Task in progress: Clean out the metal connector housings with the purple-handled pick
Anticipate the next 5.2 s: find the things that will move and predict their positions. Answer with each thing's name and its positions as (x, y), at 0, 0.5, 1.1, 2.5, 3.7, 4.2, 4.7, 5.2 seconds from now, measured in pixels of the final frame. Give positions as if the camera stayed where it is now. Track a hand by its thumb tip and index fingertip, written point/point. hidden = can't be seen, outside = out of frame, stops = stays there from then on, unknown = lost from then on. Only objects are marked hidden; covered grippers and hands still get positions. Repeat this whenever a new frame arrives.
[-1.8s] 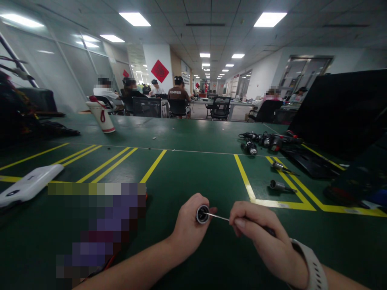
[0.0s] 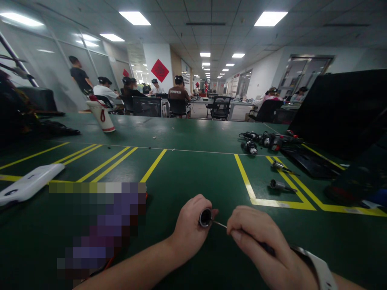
purple-handled pick: (243, 235) (244, 231) (241, 239) (223, 236) stops
right hand: (240, 228)/(234, 244) (234, 224)/(232, 241) (237, 235)/(230, 251) (233, 250)/(223, 262) (231, 246)/(228, 266) (233, 246)/(227, 262) (233, 244)/(228, 263) (234, 249)/(227, 265)

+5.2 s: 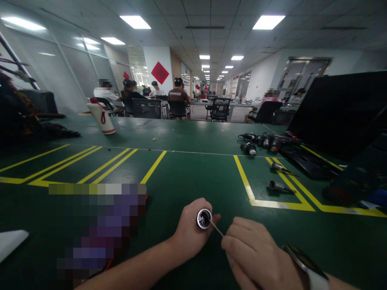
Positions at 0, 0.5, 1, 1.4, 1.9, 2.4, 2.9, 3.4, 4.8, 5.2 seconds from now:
purple-handled pick: (223, 236) (243, 242) (248, 239) (249, 232) (221, 210) (223, 210) (280, 167) (275, 172) (226, 207) (239, 209)
metal connector housing: (204, 218) (202, 214) (200, 211) (199, 210) (217, 227) (210, 212) (278, 168) hidden (280, 177) (280, 177)
metal connector housing: (278, 187) (278, 187) (278, 187) (278, 187) (278, 187) (278, 187) (278, 187) (276, 184) (211, 212) (200, 207)
left hand: (217, 215)/(208, 222) (217, 214)/(209, 218) (216, 210)/(208, 214) (216, 210)/(209, 213) (224, 237)/(230, 218) (215, 224)/(217, 199) (214, 217)/(213, 194) (214, 216)/(215, 196) (207, 220)/(220, 204) (212, 207)/(205, 211)
right hand: (233, 249)/(226, 265) (240, 236)/(231, 249) (244, 238)/(239, 251) (244, 230)/(236, 236) (209, 238)/(210, 223) (219, 220)/(215, 220) (274, 162)/(275, 157) (271, 172)/(270, 167) (221, 221)/(218, 212) (243, 196)/(239, 211)

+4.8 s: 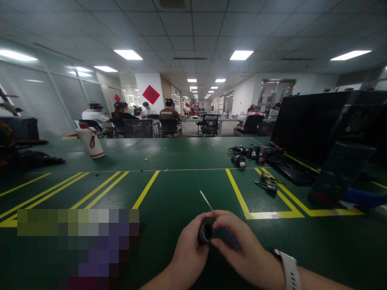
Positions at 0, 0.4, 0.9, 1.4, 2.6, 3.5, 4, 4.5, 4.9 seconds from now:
purple-handled pick: (221, 225) (233, 225) (234, 255) (228, 233) (233, 247) stops
metal connector housing: (206, 232) (196, 228) (200, 233) stops
left hand: (205, 242)/(216, 223) (208, 227)/(202, 233) (209, 232)/(203, 239) (210, 232)/(202, 238) (209, 233)/(203, 240) (208, 238)/(205, 240) (212, 234)/(205, 239) stops
right hand: (218, 240)/(214, 231) (235, 211)/(233, 227) (226, 252)/(226, 263) (224, 228)/(226, 235) (227, 242)/(220, 251) (228, 241)/(222, 251) (231, 243)/(225, 254) (227, 239)/(221, 249) (227, 242)/(221, 250)

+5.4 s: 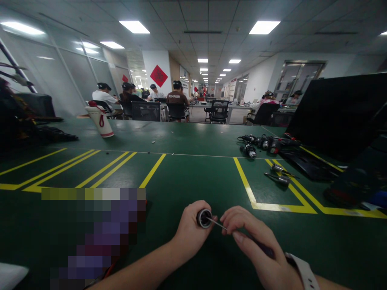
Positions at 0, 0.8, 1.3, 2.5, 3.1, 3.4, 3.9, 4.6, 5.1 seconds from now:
purple-handled pick: (242, 238) (245, 225) (247, 239) (253, 250) (251, 241) (250, 250) (250, 250) (245, 224) (248, 229)
metal connector housing: (204, 218) (208, 225) (209, 227) (208, 225) (208, 225) (210, 228) (209, 226) (207, 225) (213, 233)
left hand: (216, 218)/(209, 223) (214, 224)/(212, 227) (216, 225)/(214, 228) (216, 222)/(212, 228) (216, 223)/(213, 228) (216, 227)/(215, 231) (216, 226)/(213, 230) (217, 223)/(213, 228) (222, 234)/(218, 235)
right hand: (237, 233)/(229, 240) (238, 221)/(232, 231) (239, 230)/(237, 245) (247, 244)/(239, 258) (244, 234)/(237, 246) (244, 242)/(237, 258) (244, 243)/(236, 257) (240, 220)/(234, 229) (242, 228)/(239, 239)

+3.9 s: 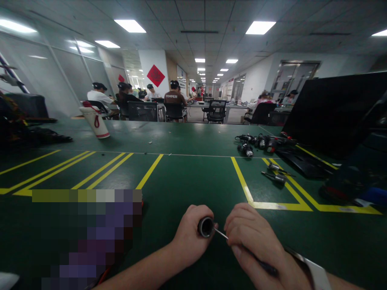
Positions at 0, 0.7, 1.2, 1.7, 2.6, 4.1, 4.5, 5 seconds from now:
purple-handled pick: (246, 251) (241, 224) (244, 229) (243, 222) (243, 226) (241, 229) (241, 223) (221, 228)
metal connector housing: (206, 226) (205, 225) (210, 234) (209, 231) (207, 229) (204, 223) (203, 220) (211, 228)
left hand: (213, 226)/(210, 230) (214, 223)/(210, 229) (219, 234)/(215, 236) (218, 232)/(214, 235) (218, 230)/(213, 232) (216, 224)/(209, 227) (217, 220)/(210, 223) (212, 238)/(219, 224)
right hand: (240, 244)/(232, 257) (237, 220)/(230, 229) (238, 228)/(235, 239) (240, 220)/(234, 228) (241, 222)/(236, 232) (234, 225)/(232, 238) (236, 218)/(232, 228) (212, 253)/(208, 239)

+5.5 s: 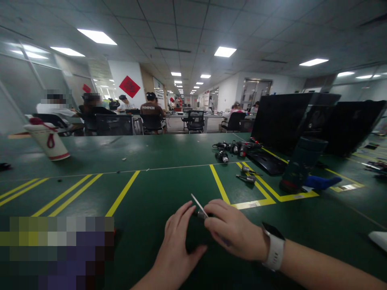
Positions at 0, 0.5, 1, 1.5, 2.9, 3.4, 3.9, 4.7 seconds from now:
purple-handled pick: (209, 218) (252, 192) (246, 170) hidden (218, 173) (217, 180) (200, 218) (198, 216)
metal connector housing: (201, 214) (250, 191) (217, 192) stops
metal connector housing: (247, 171) (247, 171) hidden hidden (180, 214) stops
left hand: (195, 242)/(196, 210) (195, 241)/(200, 216) (196, 241)/(202, 217) (196, 242)/(202, 219) (172, 209)/(176, 201) (171, 210)/(175, 202) stops
right hand: (213, 230)/(204, 232) (253, 195)/(250, 195) (242, 171)/(242, 166) unknown

